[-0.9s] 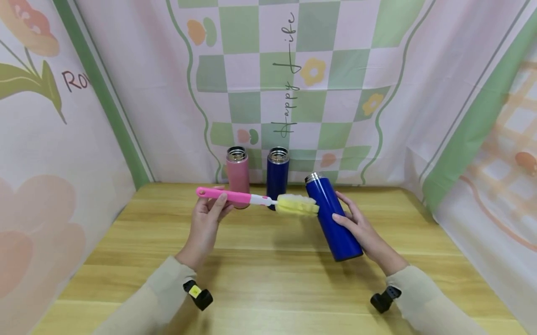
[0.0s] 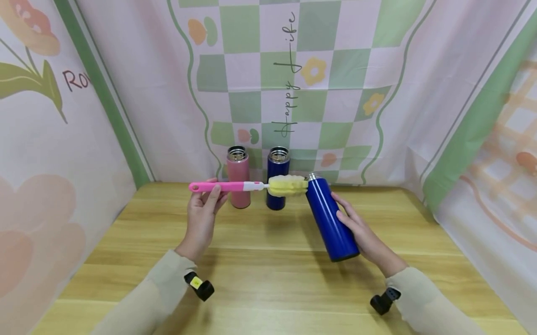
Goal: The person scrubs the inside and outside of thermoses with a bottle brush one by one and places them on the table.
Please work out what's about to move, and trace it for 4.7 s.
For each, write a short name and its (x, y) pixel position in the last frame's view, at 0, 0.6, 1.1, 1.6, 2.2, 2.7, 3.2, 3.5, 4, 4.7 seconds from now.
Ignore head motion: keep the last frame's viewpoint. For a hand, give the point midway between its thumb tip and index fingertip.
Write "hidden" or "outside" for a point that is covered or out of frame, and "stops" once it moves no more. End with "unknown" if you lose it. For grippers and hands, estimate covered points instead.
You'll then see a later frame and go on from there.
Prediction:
pink-handled sponge bottle brush: (249, 186) (252, 190) (259, 197) (266, 207) (274, 225) (273, 220) (268, 213) (262, 202) (253, 192) (258, 200)
blue steel thermos: (332, 219) (335, 218) (335, 214) (336, 212) (340, 209) (339, 212) (336, 216) stops
left hand: (228, 182) (231, 185) (237, 192) (244, 199) (252, 209) (251, 206) (245, 199) (238, 193) (230, 187) (235, 194)

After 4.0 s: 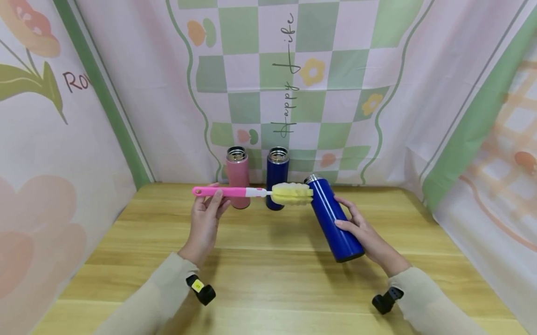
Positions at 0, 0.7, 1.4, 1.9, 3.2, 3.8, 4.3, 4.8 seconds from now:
pink-handled sponge bottle brush: (253, 192) (258, 200) (264, 214) (271, 225) (258, 196) (255, 188) (259, 196) (267, 208)
left hand: (229, 187) (234, 194) (242, 205) (249, 210) (234, 189) (234, 186) (237, 192) (244, 199)
right hand: (348, 208) (350, 204) (355, 202) (357, 200) (351, 204) (352, 207) stops

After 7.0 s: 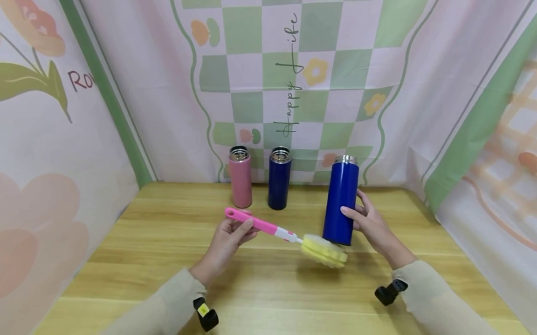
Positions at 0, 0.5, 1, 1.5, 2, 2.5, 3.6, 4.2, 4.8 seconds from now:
pink-handled sponge bottle brush: (284, 234) (292, 238) (286, 239) (280, 233) (290, 236) (291, 236) (263, 223) (246, 217) (234, 214)
blue steel thermos: (341, 201) (339, 203) (337, 204) (341, 200) (340, 199) (334, 198) (339, 192) (332, 185) (332, 183)
left hand: (263, 218) (271, 221) (266, 221) (257, 217) (267, 218) (269, 219) (244, 208) (227, 203) (216, 201)
right hand: (361, 196) (358, 198) (357, 198) (360, 195) (359, 195) (354, 193) (350, 191) (344, 185) (344, 184)

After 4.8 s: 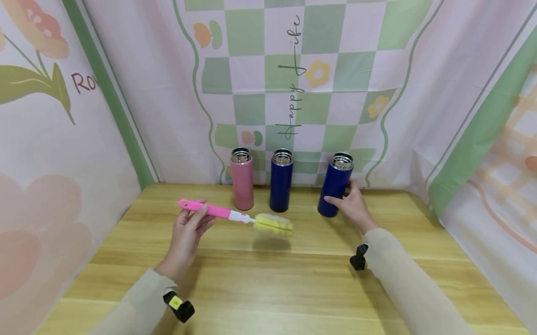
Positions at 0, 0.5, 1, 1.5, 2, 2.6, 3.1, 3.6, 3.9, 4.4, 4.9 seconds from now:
pink-handled sponge bottle brush: (236, 216) (234, 215) (233, 215) (232, 215) (225, 216) (220, 216) (216, 216) (216, 214) (217, 213) (221, 212) (217, 201)
blue steel thermos: (281, 181) (281, 181) (281, 181) (281, 181) (281, 181) (281, 182) (281, 182) (286, 184) (288, 186) (296, 195) (303, 206)
left hand: (217, 203) (215, 202) (213, 203) (213, 203) (207, 203) (202, 202) (197, 202) (197, 200) (197, 199) (199, 198) (192, 191)
right hand: (347, 186) (346, 185) (352, 194) (341, 197) (311, 186) (297, 181) (292, 180) (297, 183) (299, 185) (305, 194) (313, 204)

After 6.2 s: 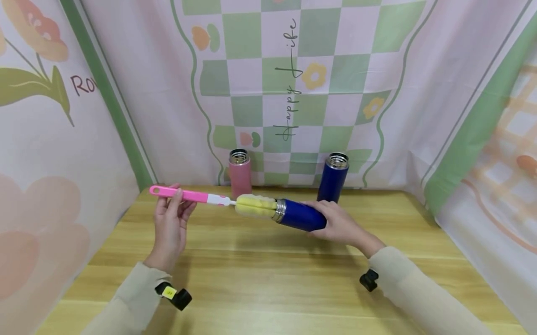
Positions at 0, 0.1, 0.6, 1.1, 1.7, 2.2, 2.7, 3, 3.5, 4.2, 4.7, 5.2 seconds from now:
pink-handled sponge bottle brush: (216, 199) (216, 200) (221, 204) (224, 208) (232, 212) (233, 214) (239, 215) (244, 217) (253, 222) (255, 217) (251, 214) (244, 210)
blue steel thermos: (309, 218) (310, 219) (309, 221) (307, 224) (302, 229) (301, 229) (300, 230) (298, 230) (290, 230) (298, 228) (302, 229) (312, 229)
left hand: (191, 187) (192, 187) (196, 192) (202, 196) (210, 199) (213, 201) (219, 202) (225, 205) (243, 210) (238, 203) (230, 198) (222, 196)
right hand: (316, 218) (315, 219) (314, 222) (313, 224) (309, 229) (308, 230) (306, 230) (302, 231) (296, 230) (302, 227) (308, 229) (315, 229)

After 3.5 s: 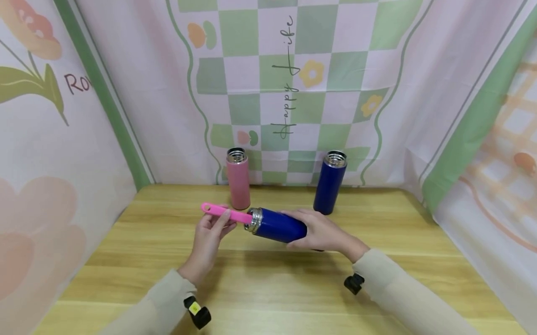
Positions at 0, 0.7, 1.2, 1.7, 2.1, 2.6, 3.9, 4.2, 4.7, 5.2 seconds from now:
pink-handled sponge bottle brush: (251, 221) (253, 216) (249, 213) (242, 209) (241, 209) (238, 208) (245, 215) (258, 222) (257, 218) (258, 217)
blue steel thermos: (289, 229) (296, 227) (300, 227) (310, 227) (311, 228) (315, 227) (309, 228) (300, 231) (294, 229) (295, 228)
left hand: (241, 209) (236, 202) (228, 197) (219, 195) (217, 194) (214, 194) (223, 201) (243, 208) (252, 207) (244, 204)
right hand: (294, 229) (300, 226) (306, 227) (313, 227) (317, 227) (320, 227) (314, 229) (305, 230) stops

